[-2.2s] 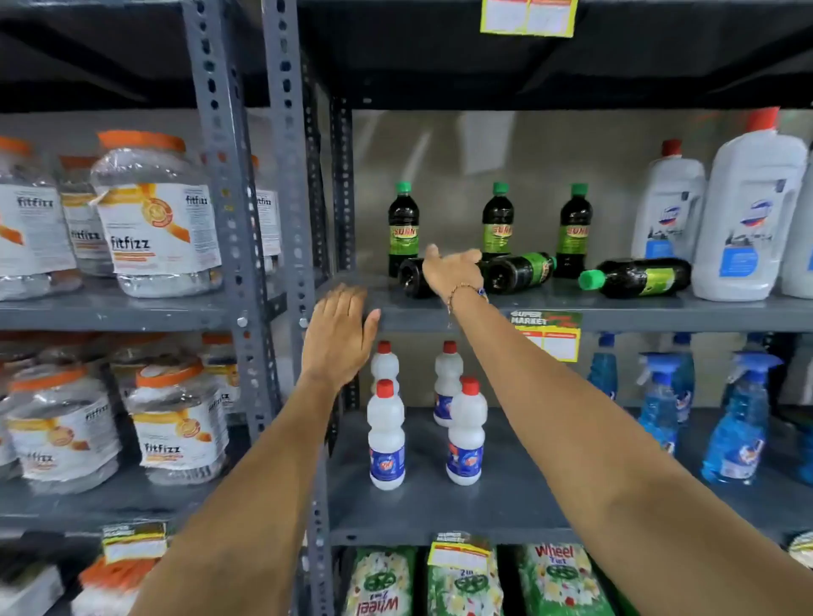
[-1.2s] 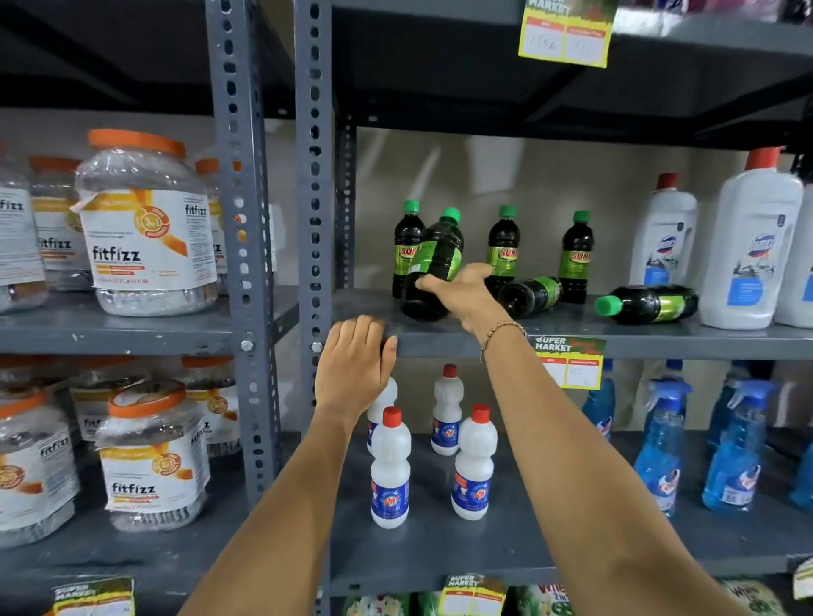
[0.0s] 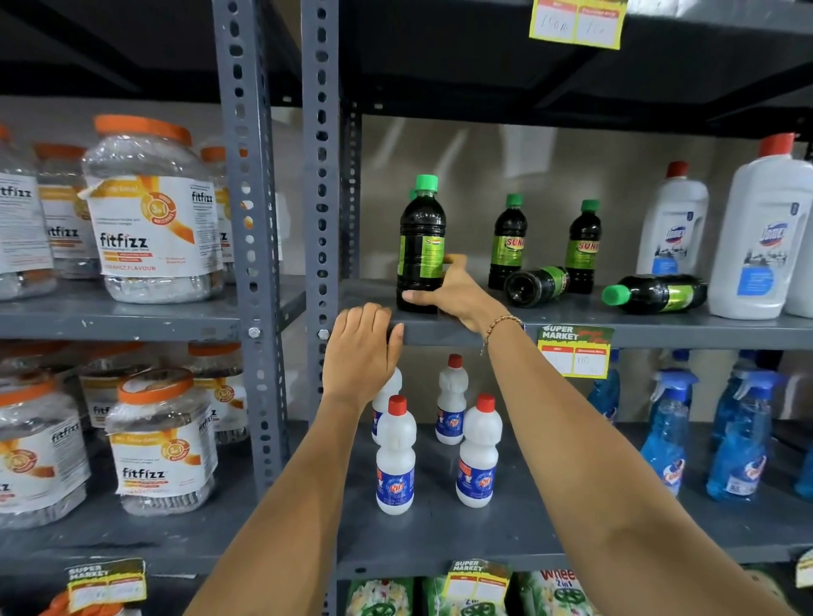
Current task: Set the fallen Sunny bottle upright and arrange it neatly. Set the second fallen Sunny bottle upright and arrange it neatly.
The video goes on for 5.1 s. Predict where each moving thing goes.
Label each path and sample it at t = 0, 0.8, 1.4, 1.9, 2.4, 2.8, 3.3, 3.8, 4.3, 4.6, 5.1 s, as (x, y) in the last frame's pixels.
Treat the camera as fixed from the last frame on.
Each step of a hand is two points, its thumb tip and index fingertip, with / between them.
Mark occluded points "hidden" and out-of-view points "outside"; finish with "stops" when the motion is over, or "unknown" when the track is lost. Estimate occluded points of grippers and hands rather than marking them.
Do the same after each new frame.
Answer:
left hand: (395, 322)/(380, 321) (395, 322)/(380, 321) (394, 322)/(380, 320) (396, 322)/(382, 322) (414, 290)/(381, 253) (416, 294)/(409, 284) (420, 298)/(402, 280) (423, 301)/(403, 281) (413, 275)/(397, 274) (493, 296)/(492, 302) (513, 326)/(496, 319)
right hand: (406, 302)/(438, 266) (403, 293)/(443, 267) (396, 301)/(441, 272) (397, 298)/(442, 274) (441, 289)/(457, 272) (436, 294)/(435, 280) (440, 298)/(439, 282) (442, 299)/(442, 281) (467, 280)/(465, 283) (544, 270)/(548, 285) (528, 255)/(572, 266)

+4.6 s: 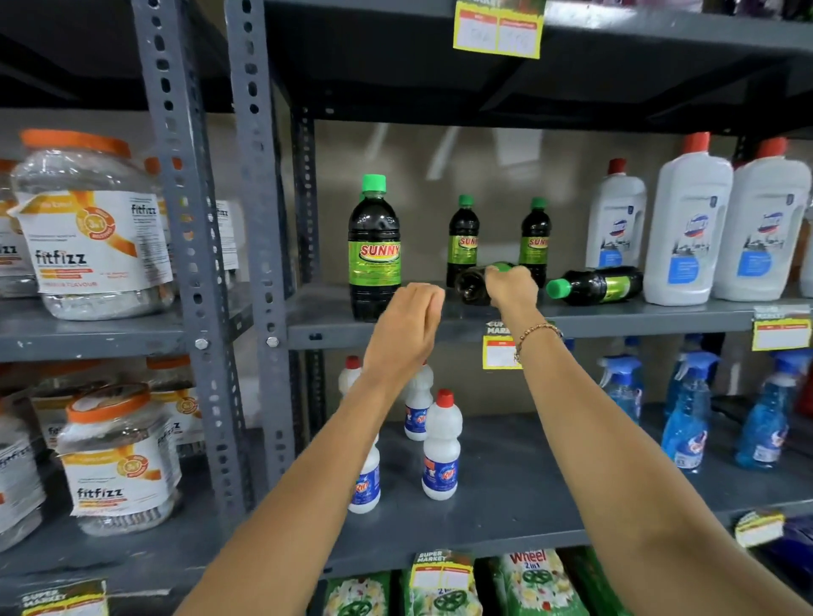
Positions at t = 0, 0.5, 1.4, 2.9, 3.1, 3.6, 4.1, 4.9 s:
dark Sunny bottle with green cap: (483, 283) (485, 283) (489, 252) stops
left hand: (435, 297)/(437, 303) (461, 324)/(447, 317) (460, 324)/(446, 314) (461, 324)/(443, 319) stops
right hand: (490, 269)/(497, 282) (477, 254)/(520, 263) (471, 260)/(488, 266) (478, 291)/(499, 265) (485, 292)/(495, 269) (486, 292)/(504, 266) stops

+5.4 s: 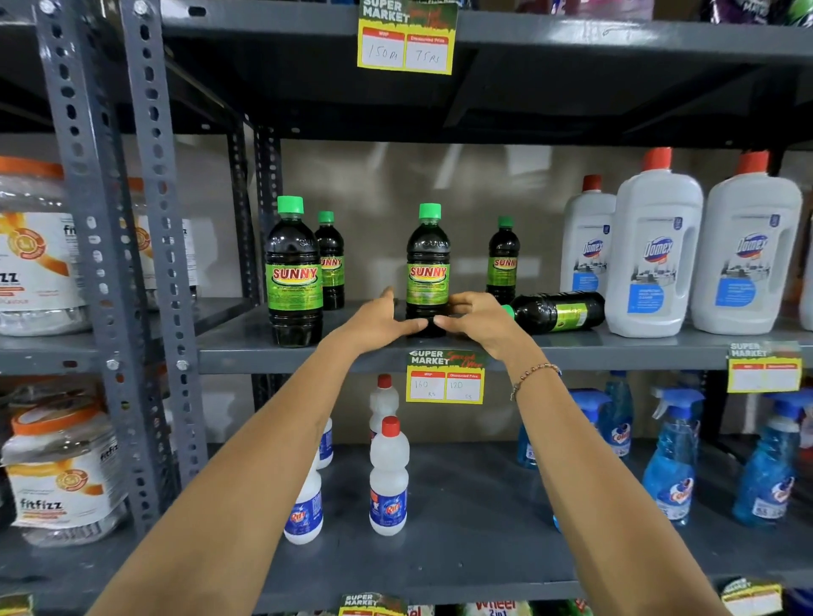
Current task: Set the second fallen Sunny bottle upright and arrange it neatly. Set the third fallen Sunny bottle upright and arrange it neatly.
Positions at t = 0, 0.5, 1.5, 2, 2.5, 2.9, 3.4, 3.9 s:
dark Sunny bottle with green cap: (555, 312) (555, 312) (555, 312) (555, 312) (551, 311) (534, 285) (545, 272) (537, 272)
left hand: (426, 325)/(402, 298) (435, 325)/(423, 307) (428, 319)/(411, 311) (512, 341)/(505, 336) (519, 346)/(493, 351) (517, 346)/(493, 346) stops
right hand: (435, 325)/(444, 305) (439, 324)/(445, 305) (456, 329)/(455, 313) (546, 310)/(543, 298) (554, 337)/(538, 292) (524, 298)/(526, 267) (530, 272)/(541, 269) (524, 305)/(534, 286)

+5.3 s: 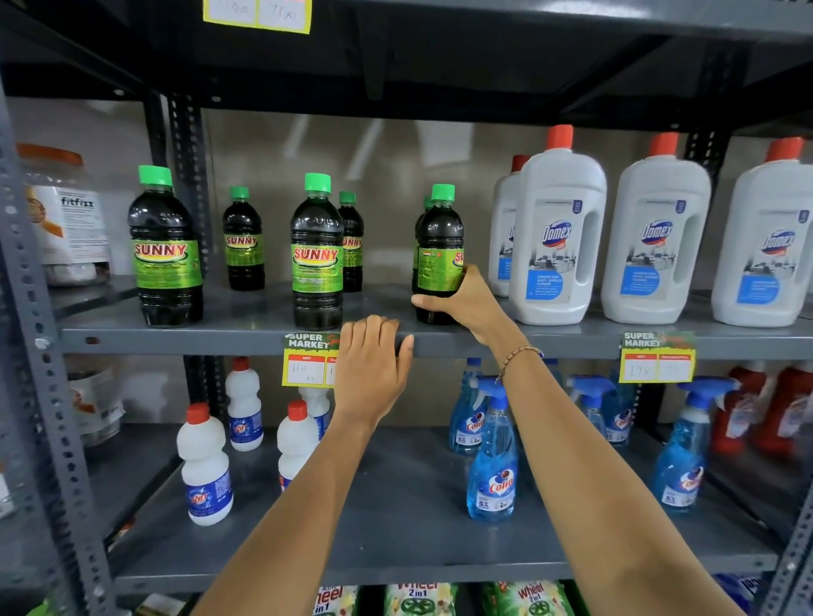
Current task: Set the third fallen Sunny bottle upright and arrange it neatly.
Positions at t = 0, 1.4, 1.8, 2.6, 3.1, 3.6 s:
left hand: (404, 334)/(388, 330) (404, 334)/(389, 329) (403, 327)/(389, 332) (439, 296)/(433, 289) (442, 302)/(425, 291) (421, 284)/(409, 285)
right hand: (408, 303)/(436, 277) (420, 306)/(419, 287) (419, 304)/(418, 288) (447, 304)/(443, 285) (450, 307)/(451, 288) (477, 292)/(471, 288)

